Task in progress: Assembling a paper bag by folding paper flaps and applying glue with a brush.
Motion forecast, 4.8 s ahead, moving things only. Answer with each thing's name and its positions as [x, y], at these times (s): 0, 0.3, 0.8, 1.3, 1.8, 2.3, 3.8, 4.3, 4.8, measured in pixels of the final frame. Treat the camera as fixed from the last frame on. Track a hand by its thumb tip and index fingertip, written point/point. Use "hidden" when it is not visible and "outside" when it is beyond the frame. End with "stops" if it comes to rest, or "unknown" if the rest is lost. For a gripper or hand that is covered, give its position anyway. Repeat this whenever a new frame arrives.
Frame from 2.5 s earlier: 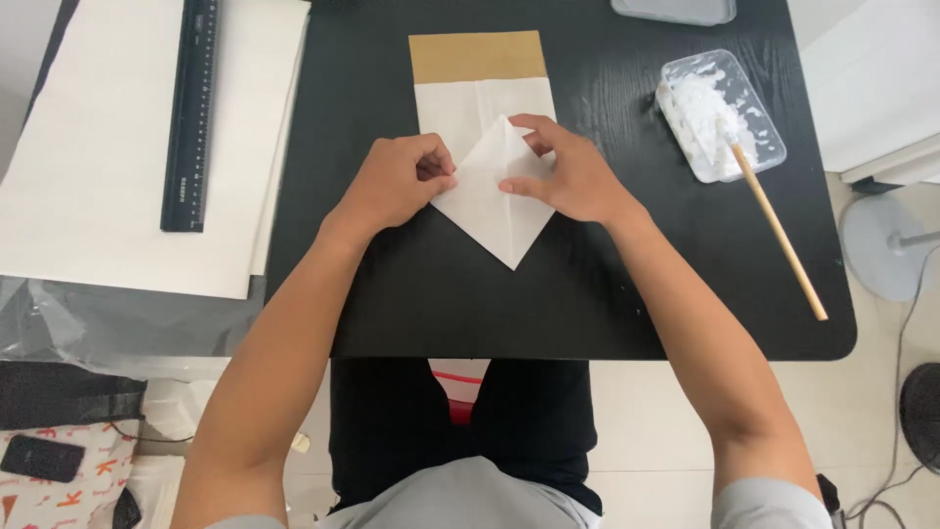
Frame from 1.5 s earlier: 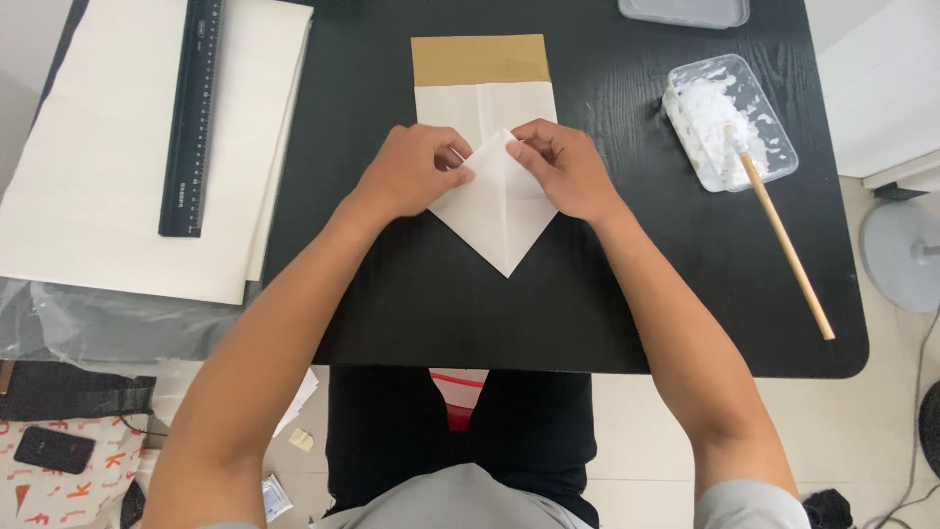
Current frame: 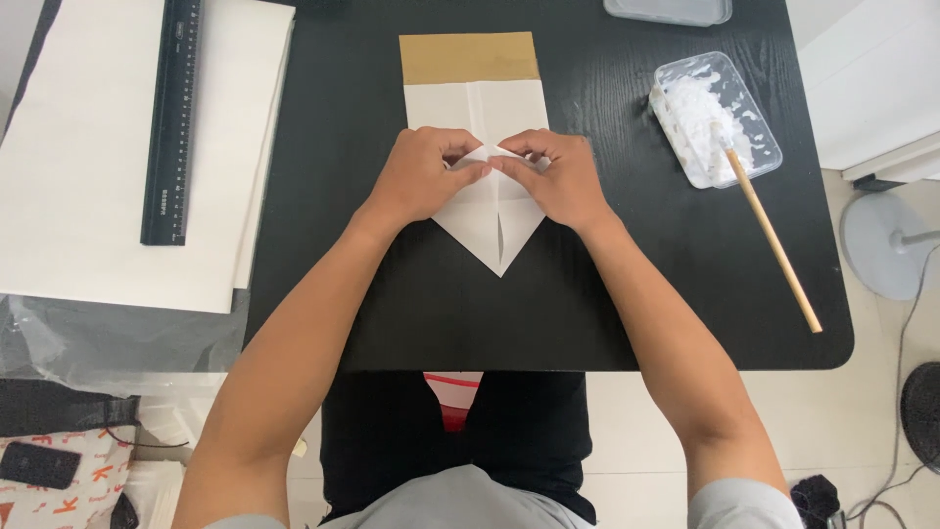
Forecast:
left hand: [483, 167]/[487, 158] [483, 166]/[487, 159] [466, 165]/[476, 150] [451, 165]/[464, 155] [465, 169]/[476, 169] [455, 182]/[454, 192] [489, 182]/[495, 186] [500, 197]/[491, 203] [462, 204]/[469, 201]
right hand: [496, 160]/[495, 151] [495, 145]/[492, 141] [515, 168]/[509, 151] [531, 158]/[522, 150] [540, 164]/[532, 159] [531, 181]/[526, 184] [526, 181]/[512, 175] [526, 184]/[513, 178] [531, 191]/[520, 192]

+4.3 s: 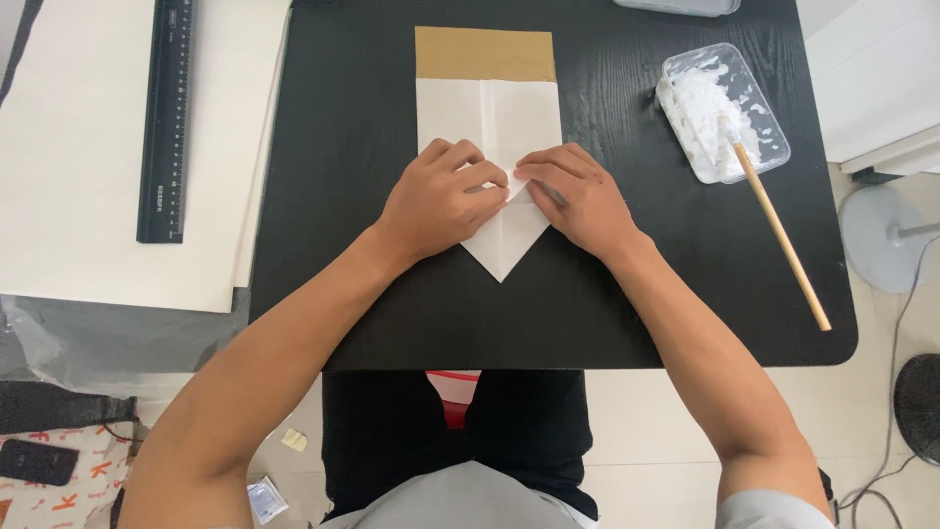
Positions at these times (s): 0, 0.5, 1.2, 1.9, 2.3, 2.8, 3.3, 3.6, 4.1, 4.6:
wooden-handled glue brush: [775, 223] [775, 223] [775, 223] [775, 223] [874, 146] [871, 135] [763, 190] [685, 219] [776, 191] [829, 118]
left hand: [504, 194]/[496, 200] [465, 200]/[472, 197] [463, 208]/[474, 215] [456, 186]/[468, 172] [455, 186]/[470, 172] [458, 190]/[473, 174] [455, 188]/[471, 170] stops
right hand: [531, 180]/[518, 175] [536, 187]/[525, 189] [536, 207]/[520, 214] [702, 246]/[731, 227] [832, 125]/[815, 130] [864, 119]/[842, 129] [793, 187]/[776, 192] [693, 217]/[691, 214] [793, 184]/[794, 206] [840, 106]/[835, 113]

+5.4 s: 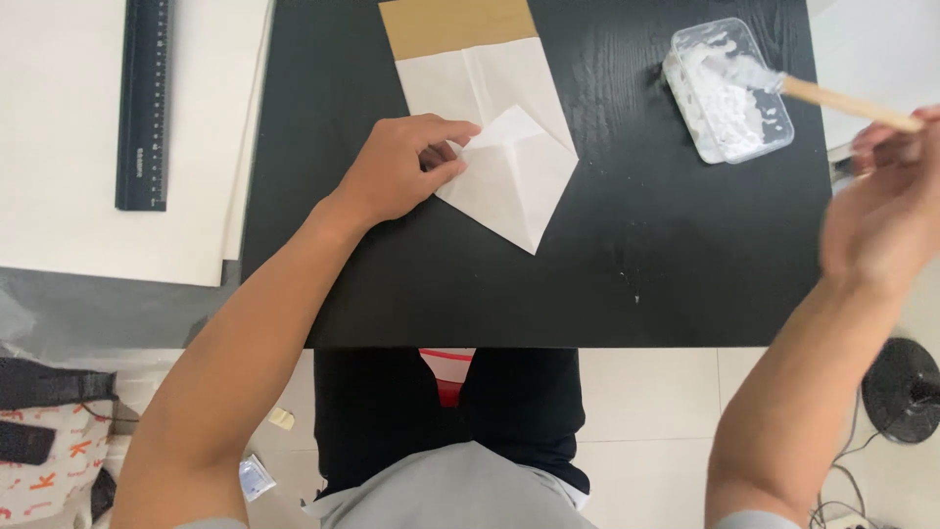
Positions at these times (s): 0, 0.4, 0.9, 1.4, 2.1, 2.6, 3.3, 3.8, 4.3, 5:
wooden-handled glue brush: [849, 106] [723, 199] [631, 236] [621, 233] [620, 229] [617, 231] [614, 233] [604, 242] [605, 243] [597, 245]
right hand: [938, 125]/[915, 125] [726, 199]/[722, 198] [615, 232]/[616, 222] [608, 229]/[611, 225] [612, 226]/[617, 221] [606, 227]/[612, 225] [601, 229]/[609, 226] [588, 234]/[594, 229] [588, 232]/[595, 229] [581, 235]/[589, 234]

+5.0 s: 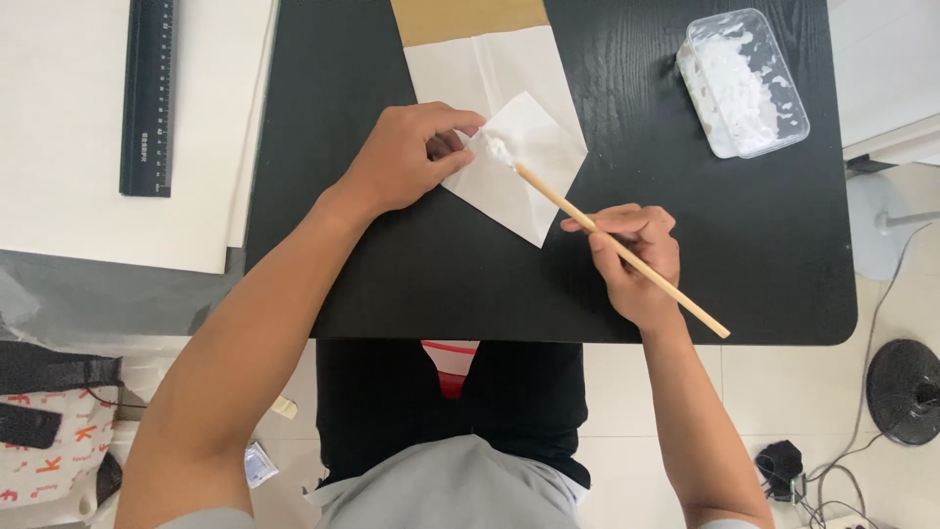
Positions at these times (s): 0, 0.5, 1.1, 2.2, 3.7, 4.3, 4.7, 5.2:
wooden-handled glue brush: [607, 238] [631, 227] [614, 236] [738, 64] [716, 90] stops
left hand: [464, 153]/[487, 124] [464, 154]/[486, 125] [465, 152]/[484, 123] [429, 148]/[451, 115] [427, 147]/[450, 122] stops
right hand: [591, 228]/[600, 227] [620, 218]/[626, 218] [597, 225]/[602, 220] [739, 52]/[722, 65] [681, 84]/[666, 97] [673, 87]/[658, 92] stops

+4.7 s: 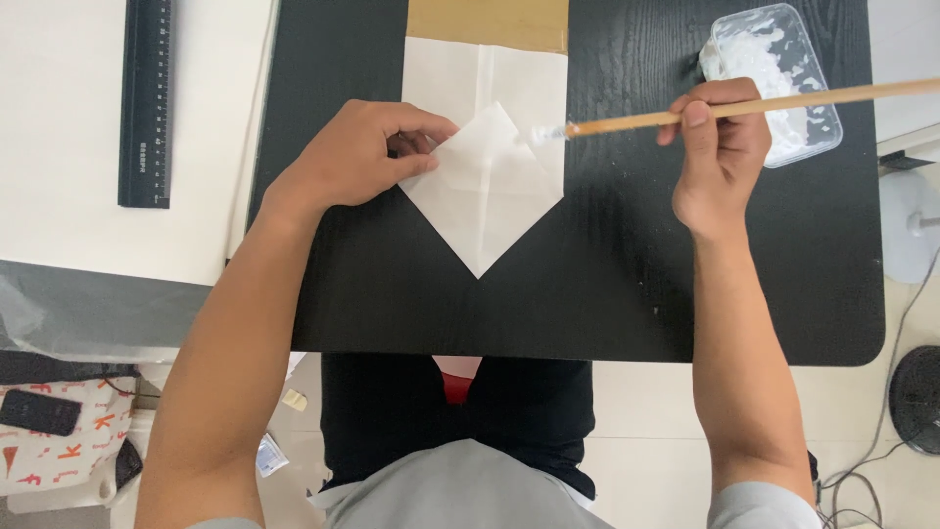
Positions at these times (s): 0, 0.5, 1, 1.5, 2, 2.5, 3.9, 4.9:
wooden-handled glue brush: [742, 107] [738, 112] [728, 134] [720, 157] [718, 155] [744, 130] [772, 129] [826, 201]
right hand: [697, 104]/[682, 109] [692, 106]/[674, 106] [671, 124]/[654, 123] [648, 136]/[637, 129] [651, 130]/[636, 126] [688, 117]/[674, 124] [724, 114]/[708, 127] [777, 205]/[847, 152]

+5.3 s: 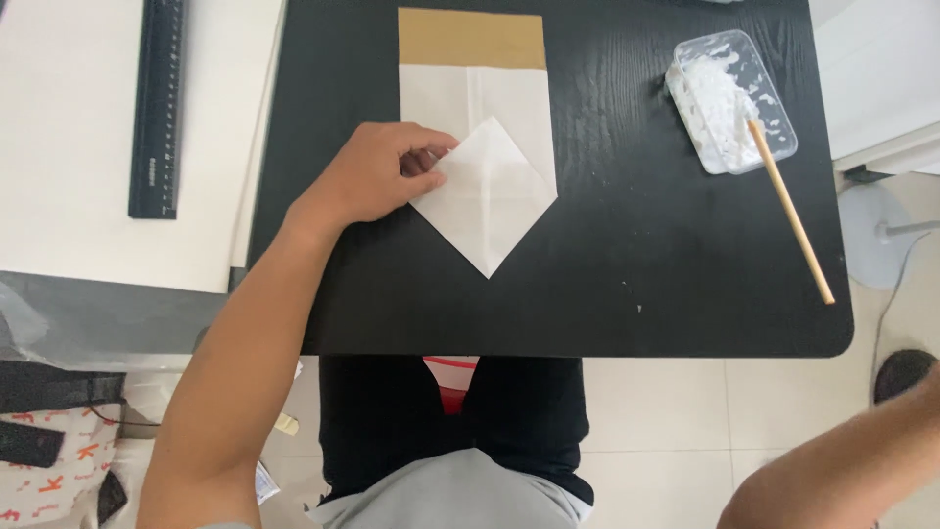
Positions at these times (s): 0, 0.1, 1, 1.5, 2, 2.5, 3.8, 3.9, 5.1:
left hand: [437, 180]/[453, 145] [439, 180]/[456, 144] [449, 179]/[466, 143] [454, 183]/[475, 159] [455, 190]/[472, 196] [457, 200]/[469, 209] [462, 203]/[478, 209] [462, 202]/[478, 208] [458, 205]/[470, 212]
right hand: [880, 240]/[926, 188] [804, 235]/[853, 180] [494, 186]/[501, 130] [511, 179]/[503, 158] [519, 195]/[504, 192] [527, 203]/[504, 208] [551, 194]/[514, 195] [558, 184]/[523, 184] [533, 212]/[502, 213]

